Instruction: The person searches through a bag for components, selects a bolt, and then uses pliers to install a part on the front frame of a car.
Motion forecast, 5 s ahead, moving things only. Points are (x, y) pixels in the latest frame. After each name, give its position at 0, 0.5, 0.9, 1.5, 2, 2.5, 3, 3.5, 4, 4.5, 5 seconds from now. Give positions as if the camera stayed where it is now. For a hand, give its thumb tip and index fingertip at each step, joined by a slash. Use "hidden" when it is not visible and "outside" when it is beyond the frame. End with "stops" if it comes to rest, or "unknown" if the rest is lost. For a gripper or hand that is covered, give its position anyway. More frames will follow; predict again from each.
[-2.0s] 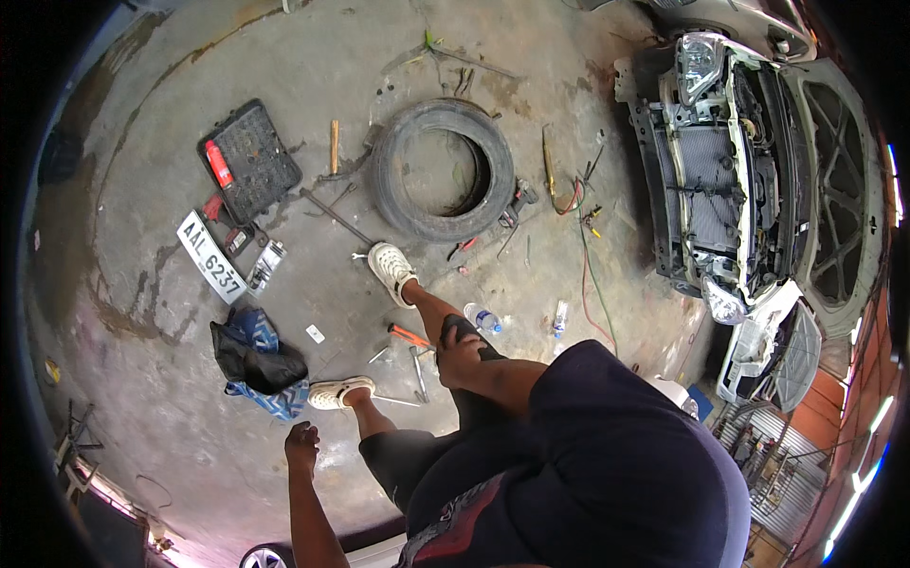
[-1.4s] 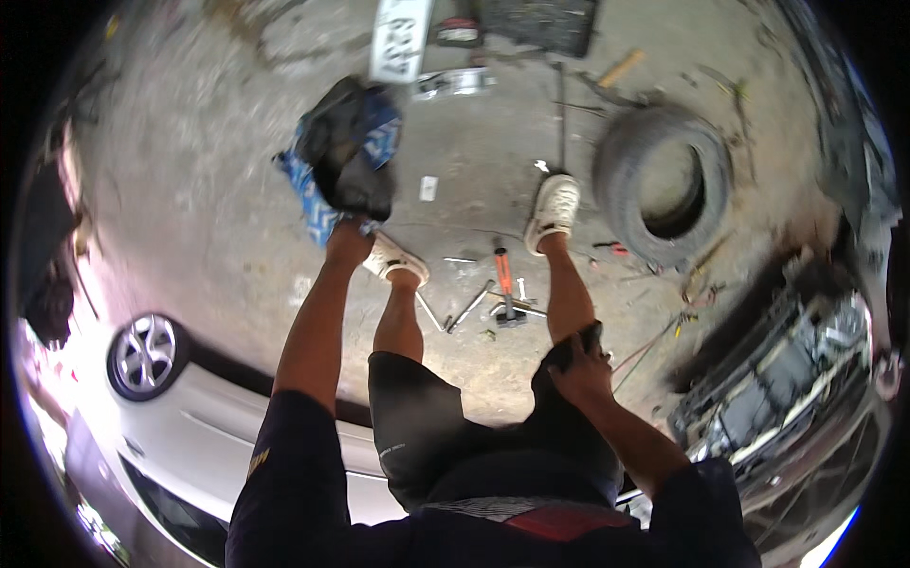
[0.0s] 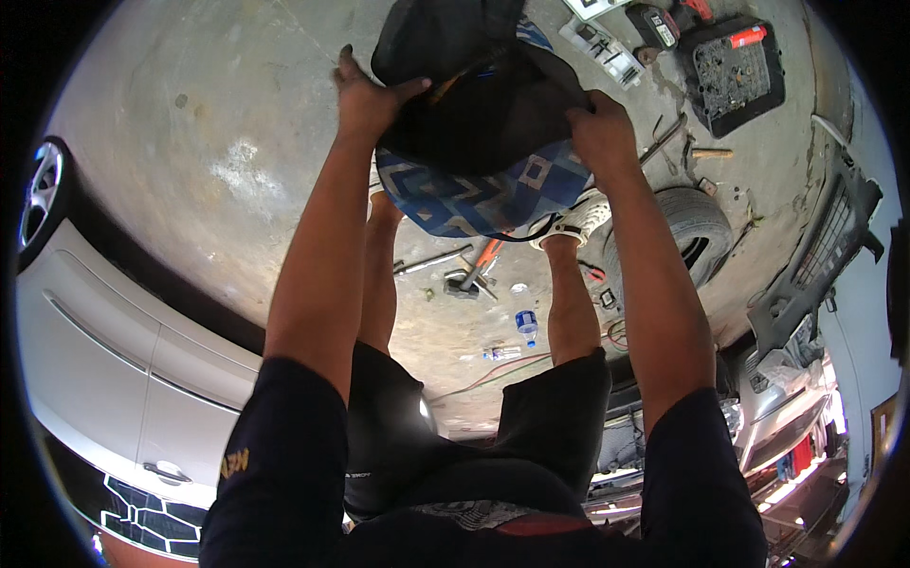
blue patterned backpack: (481, 121) (500, 117) (482, 101) (478, 102) (476, 109) (490, 102) (483, 98) (485, 100) stops
left hand: (421, 84)/(375, 57) (397, 43)/(378, 48) (377, 56)/(361, 61) (378, 70)/(352, 69) (421, 76)/(412, 72) (435, 76)/(430, 71) (427, 104)/(426, 102) (427, 77)/(421, 67) (424, 86)/(417, 69) (464, 94)/(470, 88) (460, 73)/(464, 71)
right hand: (569, 111)/(577, 106) (525, 101)/(508, 61) (470, 93)/(470, 81) (465, 103)/(459, 78) (511, 127)/(491, 109) (499, 71)/(480, 42) (500, 71)/(477, 51) (495, 70)/(479, 57) (511, 85)/(511, 78) (500, 61)/(494, 53) (515, 81)/(496, 66)

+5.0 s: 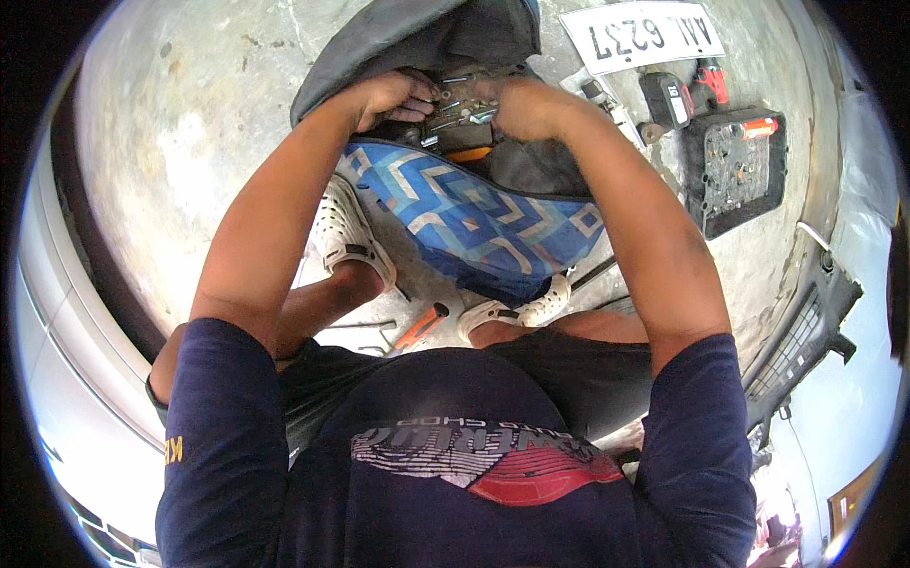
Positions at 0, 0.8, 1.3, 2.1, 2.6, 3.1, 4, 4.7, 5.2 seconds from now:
blue patterned backpack: (455, 156) (452, 147) (450, 145) (474, 148) (406, 114) (348, 76) (407, 63) stops
black plastic parts tray: (735, 169) (735, 169) (735, 169) (734, 185) (676, 200) (622, 190) stops
red and white tube: (759, 128) (759, 128) (759, 128) (761, 151) (719, 192) (649, 233) (672, 232) stops
left hand: (435, 97)/(440, 100) (416, 79)/(412, 83) (416, 112)/(412, 113) (404, 90)/(425, 77) (300, 5)/(278, 8) (229, 26)/(206, 22) (414, 199)/(413, 164) (556, 226)/(554, 201) (510, 133)/(481, 162)
right hand: (496, 121)/(480, 102) (506, 179)/(500, 170) (511, 194)/(501, 168) (684, 206)/(687, 207) (584, 200)/(587, 201) (536, 215)/(536, 196) (623, 163)/(637, 148) (522, 227)/(504, 221) (533, 179)/(537, 178)

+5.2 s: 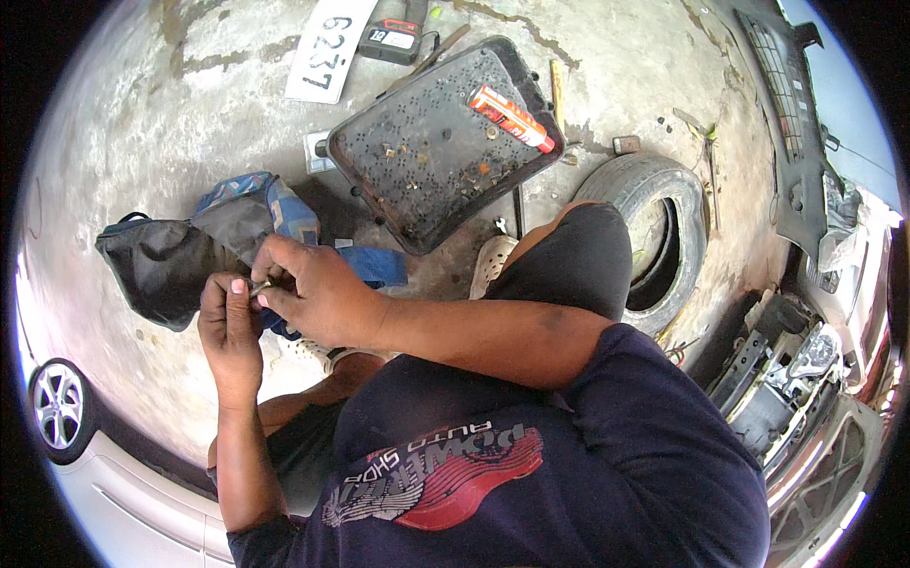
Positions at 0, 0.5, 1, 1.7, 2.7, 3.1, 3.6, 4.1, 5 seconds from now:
metal bolt: (259, 287) (260, 286) (273, 289) (256, 300) (327, 252) (330, 242) (290, 248) (272, 286) hidden
left hand: (235, 278)/(248, 298) (240, 271)/(252, 295) (242, 269)/(256, 299) (236, 288)/(252, 276) (238, 290)/(236, 267) (251, 289)/(245, 276) (251, 285)/(249, 266) (236, 269)/(250, 265) (204, 308)/(224, 294)
right hand: (260, 285)/(268, 276) (269, 291)/(276, 284) (280, 294)/(282, 278) (285, 311)/(276, 309) (317, 223)/(308, 237) (324, 200)/(312, 224) (283, 265)/(274, 257) (275, 301)/(271, 267) (488, 133)/(497, 130)

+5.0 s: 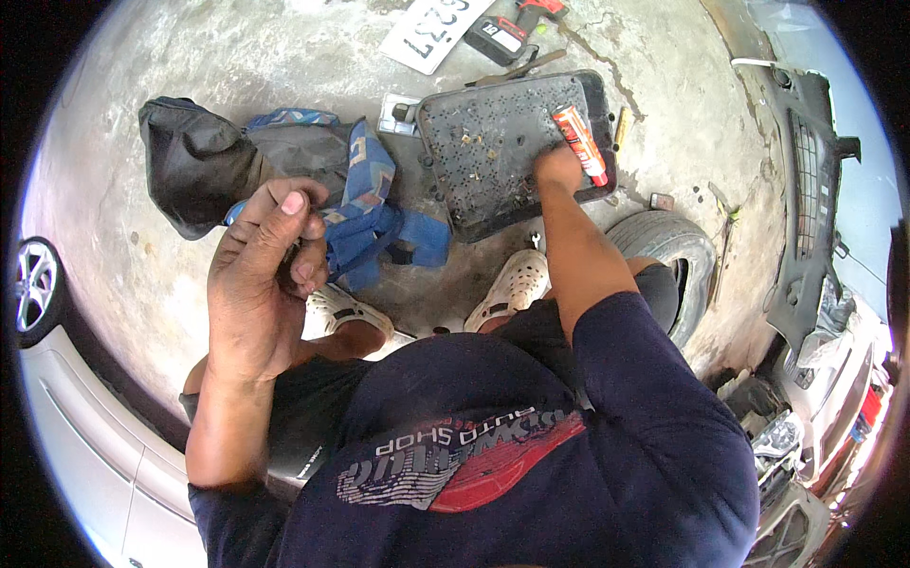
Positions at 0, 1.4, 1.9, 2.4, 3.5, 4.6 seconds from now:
blue patterned backpack: (291, 170) (291, 170) (291, 170) (291, 170) (291, 170) (291, 195)
metal bolt: hidden (431, 241) (419, 249) (412, 263) (388, 252) (415, 258)
left hand: (288, 197)/(312, 193) (426, 247)/(418, 253) (417, 253)/(409, 254) (410, 254)/(406, 258) (240, 154)/(250, 154) (276, 257)/(278, 257)
right hand: (551, 153)/(558, 154) (417, 260)/(435, 240) (407, 266)/(426, 245) (414, 272)/(425, 262) (392, 245)/(383, 243) (421, 261)/(410, 250)

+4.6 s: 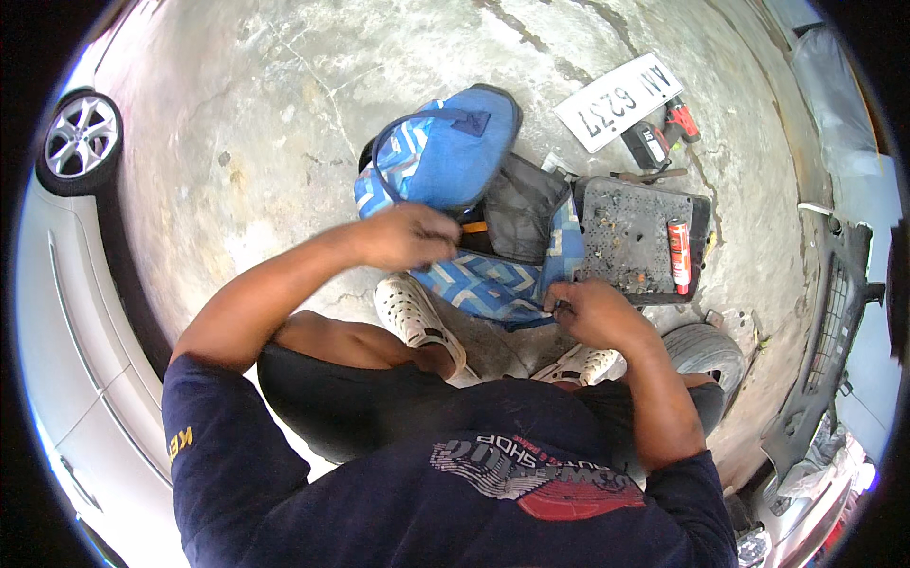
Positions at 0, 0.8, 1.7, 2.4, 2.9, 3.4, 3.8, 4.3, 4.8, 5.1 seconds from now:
blue patterned backpack: (469, 206) (469, 219) (474, 225) (475, 229) stops
left hand: (449, 257)/(444, 258) (400, 168)/(383, 159) (365, 159)/(350, 164) (383, 174)/(368, 172) (381, 176)/(376, 169) (386, 158)/(376, 159) (386, 160)/(377, 157) stops
right hand: (564, 313)/(557, 301) (356, 148)/(336, 142) (406, 200)/(410, 200) (413, 203)/(408, 196) (438, 208)/(450, 210) (448, 197)/(458, 197) (448, 190)/(458, 190) (450, 184)/(453, 182) (441, 188)/(444, 186) (438, 191)/(435, 188)

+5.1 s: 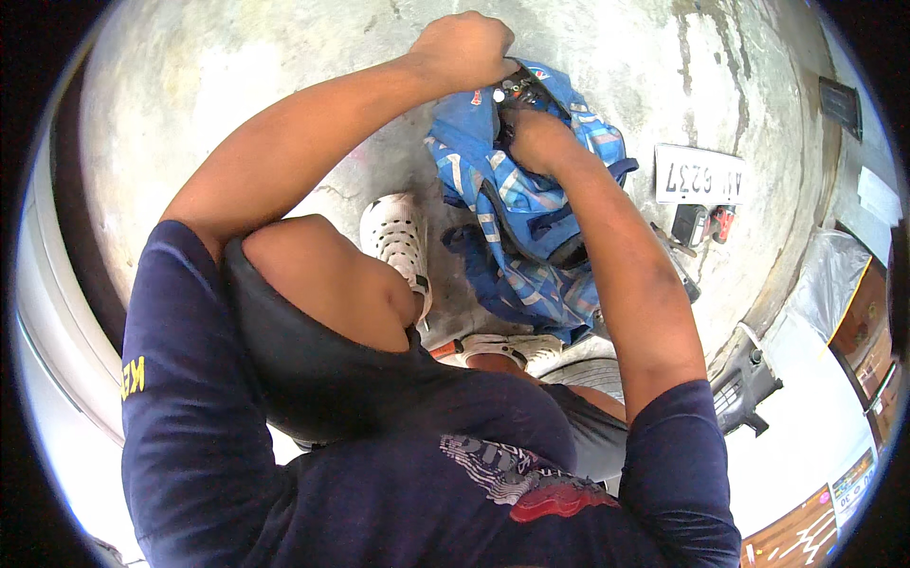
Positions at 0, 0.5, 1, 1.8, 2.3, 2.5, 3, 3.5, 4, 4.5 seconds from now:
blue patterned backpack: (523, 196) (522, 193) (527, 195) (535, 186) (546, 193) (544, 194) (509, 182) stops
left hand: (511, 67)/(492, 54) (502, 68)/(484, 55) (516, 77)/(491, 59) (458, 113)/(439, 102) (510, 110)/(504, 102) (519, 104)/(518, 108) (470, 105)/(476, 99) (480, 108)/(481, 92) (469, 95)/(468, 87) (469, 102)/(474, 93)
right hand: (519, 138)/(511, 130) (509, 120)/(508, 120) (522, 127)/(523, 121) (591, 221)/(575, 217) (594, 311)/(586, 305) (594, 314)/(586, 305) (589, 315)/(583, 304) (587, 321)/(582, 309) (586, 330)/(582, 320) (586, 331)/(583, 318)

